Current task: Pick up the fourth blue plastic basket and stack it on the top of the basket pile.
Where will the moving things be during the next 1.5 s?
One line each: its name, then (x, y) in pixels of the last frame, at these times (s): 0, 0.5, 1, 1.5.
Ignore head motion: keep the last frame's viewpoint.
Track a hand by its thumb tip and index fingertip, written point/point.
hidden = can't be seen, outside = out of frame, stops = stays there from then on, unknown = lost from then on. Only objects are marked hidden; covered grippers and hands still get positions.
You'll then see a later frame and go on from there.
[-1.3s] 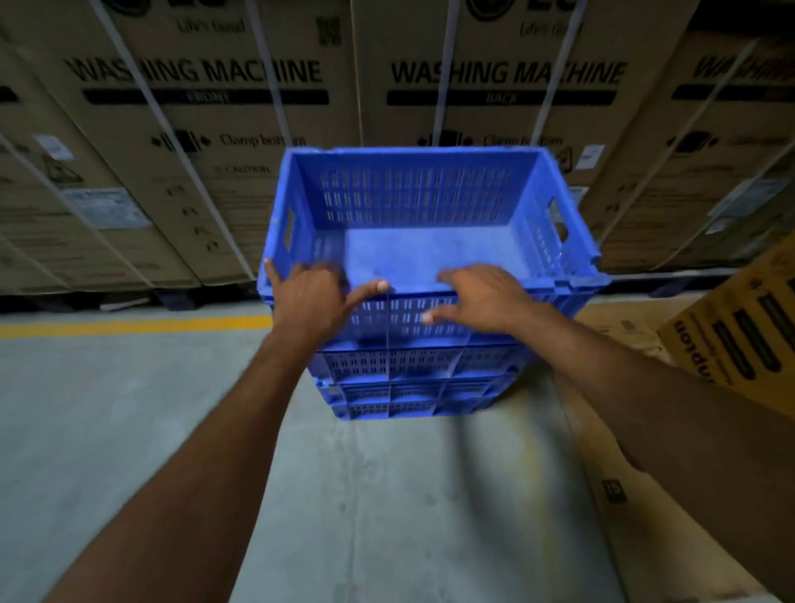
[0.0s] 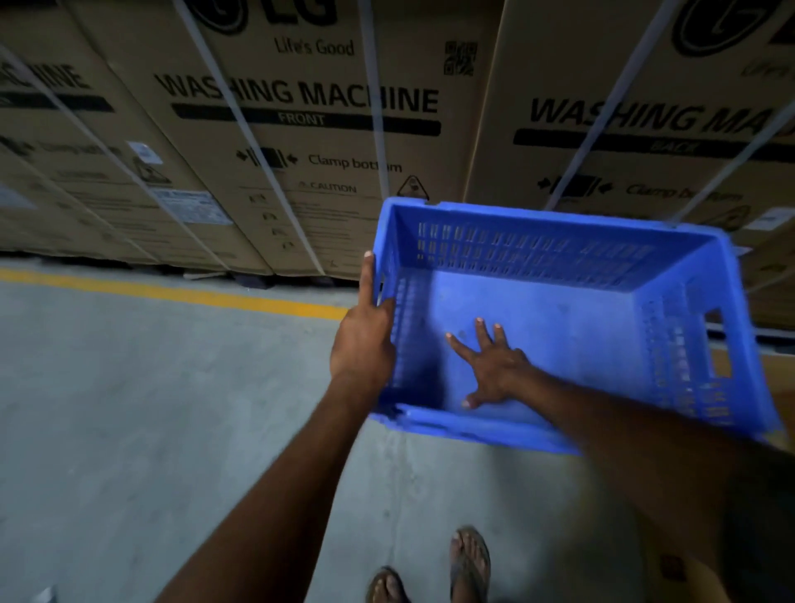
blue plastic basket: (547, 326) (533, 344) (529, 368) (547, 386)
left hand: (378, 338)/(394, 306) (368, 370)/(385, 337) (425, 419)/(415, 404) (403, 443)/(408, 407)
right hand: (458, 402)/(454, 336) (464, 397)/(488, 419) (480, 404)/(512, 425) (504, 458)/(518, 425)

